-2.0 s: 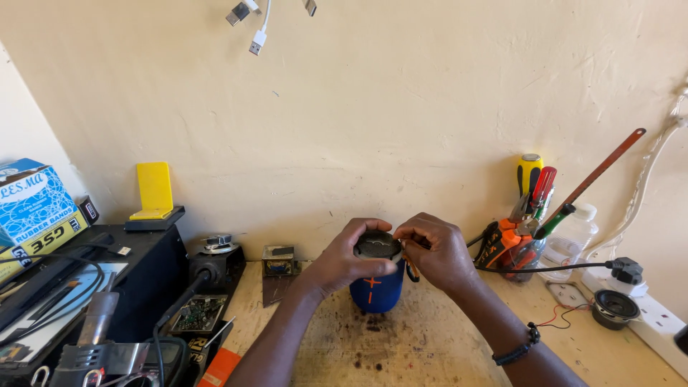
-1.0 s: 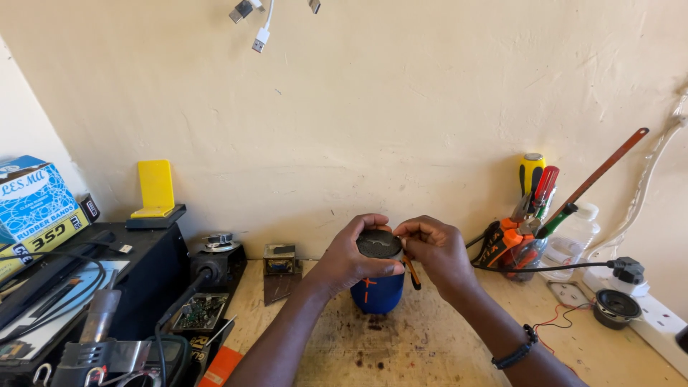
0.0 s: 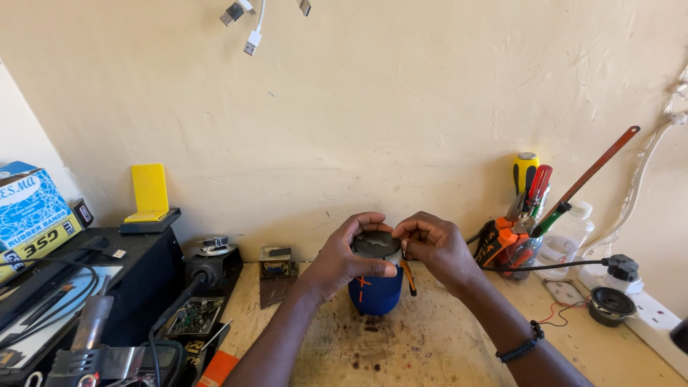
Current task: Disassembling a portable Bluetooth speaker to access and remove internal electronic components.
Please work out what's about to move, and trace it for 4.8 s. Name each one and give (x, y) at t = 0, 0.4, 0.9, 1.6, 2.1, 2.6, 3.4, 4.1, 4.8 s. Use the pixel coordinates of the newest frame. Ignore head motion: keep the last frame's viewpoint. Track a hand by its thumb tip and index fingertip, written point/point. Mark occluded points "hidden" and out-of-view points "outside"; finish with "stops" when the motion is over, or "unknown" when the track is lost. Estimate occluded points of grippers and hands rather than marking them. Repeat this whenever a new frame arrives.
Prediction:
round black speaker cap: (375, 244) (374, 240) (385, 239) (385, 241) (388, 242) (388, 242) (394, 245) (418, 215) (427, 262)
left hand: (394, 271)/(383, 218) (378, 270)/(371, 218) (394, 261)/(376, 218) (392, 262)/(378, 219) (395, 267)/(380, 221) (397, 270)/(383, 221) (394, 276)/(391, 225) (395, 271)/(390, 227) (395, 316)/(395, 237)
right hand: (401, 244)/(395, 235) (406, 242)/(397, 234) (397, 240)/(390, 233) (397, 244)/(391, 234) (396, 245)/(393, 236) (400, 244)/(393, 235) (400, 239)/(394, 232) (412, 222)/(405, 213) (422, 248)/(420, 252)

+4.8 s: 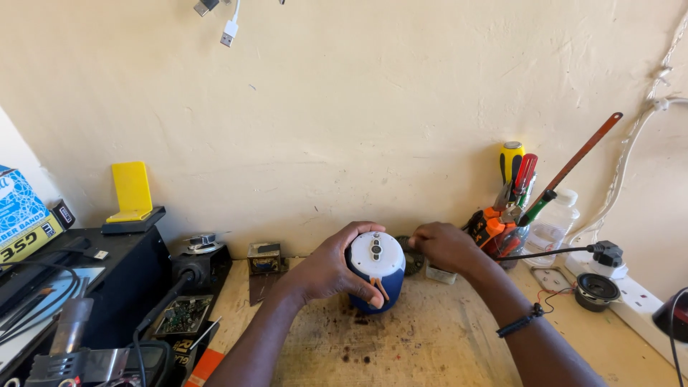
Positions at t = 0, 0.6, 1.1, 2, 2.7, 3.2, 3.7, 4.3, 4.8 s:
blue portable Bluetooth speaker: (375, 279) (373, 275) (373, 279) (373, 273) (371, 273) (366, 266) (368, 266) (368, 261) (364, 257)
round black speaker cap: (411, 256) (400, 273) stops
round white speaker plate: (376, 254) (380, 272) (380, 276) (379, 267) (376, 266) (368, 259) (370, 260) (371, 256) (367, 251)
green-handled screwdriver: (530, 216) (530, 216) (530, 216) (530, 216) (530, 216) (530, 216) (530, 216) (537, 210) (547, 174)
left hand: (383, 310)/(383, 231) (378, 325)/(397, 245) (364, 318)/(396, 251) (378, 320)/(391, 240) (379, 322)/(390, 243) (371, 318)/(379, 236) (372, 315)/(377, 234) (373, 303)/(371, 228) (378, 302)/(367, 228)
right hand: (411, 240)/(410, 245) (407, 234)/(405, 239) (401, 230)/(399, 239) (400, 231)/(393, 233) (406, 218)/(394, 218) (393, 237)/(382, 234) (409, 232)/(400, 224) (528, 216)/(559, 204) (552, 168)/(567, 156)

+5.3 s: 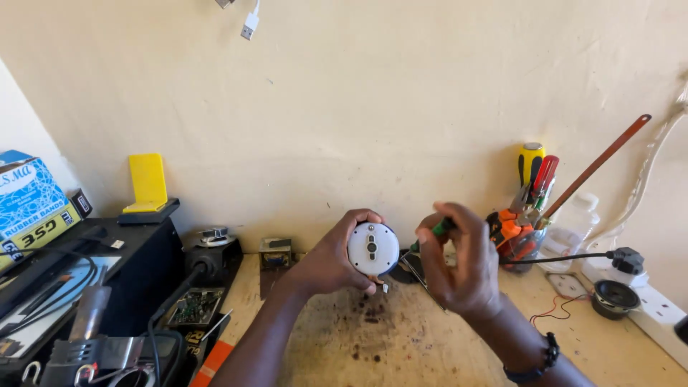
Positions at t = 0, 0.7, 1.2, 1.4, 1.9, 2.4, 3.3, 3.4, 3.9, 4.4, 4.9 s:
blue portable Bluetooth speaker: (371, 255) (372, 264) (366, 255) (353, 255) (346, 250) stops
round white speaker plate: (373, 248) (376, 260) (369, 249) (362, 248) (356, 245) stops
green-handled screwdriver: (425, 239) (416, 260) (400, 262) (398, 255) (401, 251) (402, 248) (404, 246) (403, 245) (404, 244) stops
left hand: (379, 300)/(380, 226) (367, 301)/(386, 235) (366, 291)/(378, 227) (356, 291)/(367, 225) (360, 287)/(358, 219) (359, 285)/(359, 221) (363, 282)/(357, 219) stops
right hand: (423, 236)/(440, 207) (419, 261)/(419, 241) (404, 266)/(405, 256) (401, 257)/(398, 253) (395, 241)/(396, 240) (398, 245)/(392, 227) (401, 243)/(396, 224) (402, 244)/(399, 219) (407, 238)/(402, 223) (405, 244)/(403, 220) (398, 242)/(406, 223)

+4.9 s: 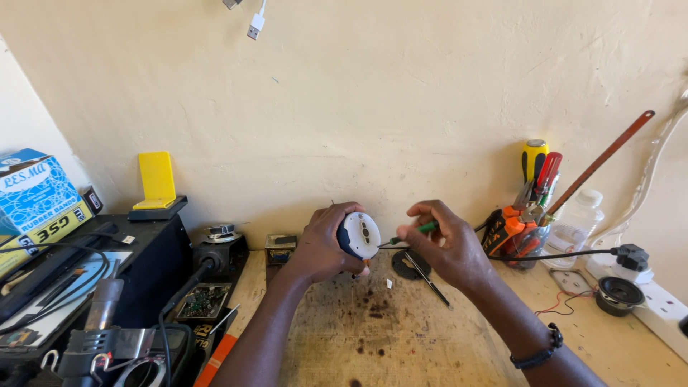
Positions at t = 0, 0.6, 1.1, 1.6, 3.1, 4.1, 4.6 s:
green-handled screwdriver: (411, 233) (411, 235) (409, 234) (410, 235) (420, 227) (434, 238) (436, 240)
right hand: (401, 234)/(410, 216) (412, 232)/(407, 220) (413, 242)/(413, 218) (409, 226)/(411, 223) (415, 236)/(422, 209) (431, 242)/(428, 222) (436, 243)/(431, 223)

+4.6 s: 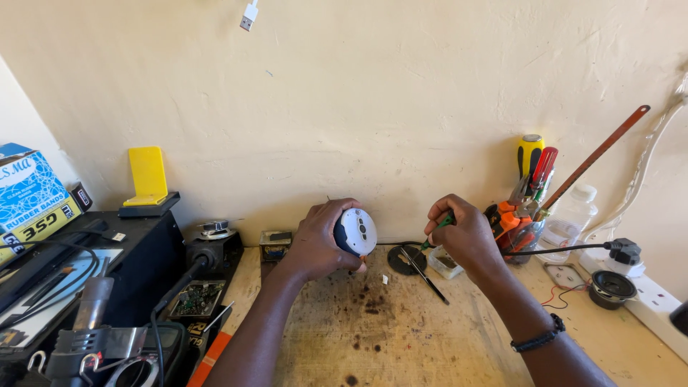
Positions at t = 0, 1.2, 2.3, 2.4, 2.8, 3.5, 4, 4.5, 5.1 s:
blue portable Bluetooth speaker: (349, 236) (349, 237) (346, 244) (347, 244) (353, 246) (418, 298) stops
round white speaker plate: (359, 231) (359, 231) (346, 220) (347, 221) (353, 223) (424, 264) stops
green-handled screwdriver: (433, 235) (433, 234) (475, 216) (483, 235) (505, 279) stops
black charger with cable: hidden hidden outside outside outside (660, 254) outside outside outside
left hand: (365, 271)/(357, 206) (365, 269)/(358, 205) (364, 259)/(344, 199) (366, 258)/(346, 197) (371, 262)/(353, 201) (426, 309)/(431, 244) stops
right hand: (433, 238)/(427, 218) (431, 238)/(431, 216) (463, 215)/(467, 181) (469, 227)/(467, 204) (468, 232)/(463, 233) (646, 236)/(627, 236) outside/(682, 288) outside outside

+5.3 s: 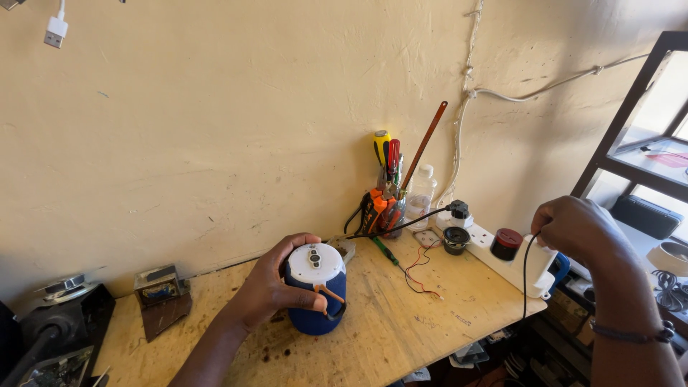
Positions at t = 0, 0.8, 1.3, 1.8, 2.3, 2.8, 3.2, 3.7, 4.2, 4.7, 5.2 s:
blue portable Bluetooth speaker: (316, 295) (242, 258) (234, 259) (234, 262) (234, 263) (232, 272) (232, 277) (241, 273) stops
round white speaker plate: (315, 262) (235, 232) (236, 244) (239, 250) (243, 257) (242, 276) (237, 282) (249, 274) (263, 276) (264, 273) (270, 266)
black metal tweezers: (323, 274) (323, 274) (308, 262) (287, 262) (263, 286) (263, 286) (263, 286) hidden hidden hidden hidden
left hand: (324, 305)/(320, 243) (260, 274)/(231, 212) (258, 281)/(232, 218) (257, 296)/(243, 226) (248, 301)/(245, 228) (224, 285)/(243, 241) (222, 240)/(250, 243) (234, 236)/(259, 242) (233, 235)/(249, 243) (229, 235)/(243, 244) (229, 235)/(243, 236)
right hand: (551, 243)/(537, 243) (332, 229)/(329, 225) (316, 263)/(322, 263) (299, 271)/(306, 263) (273, 271)/(265, 239) (246, 315)/(247, 243) (241, 317)/(243, 246) (251, 303)/(250, 242) (245, 314)/(251, 243) (248, 306)/(256, 244) (254, 298)/(256, 237)

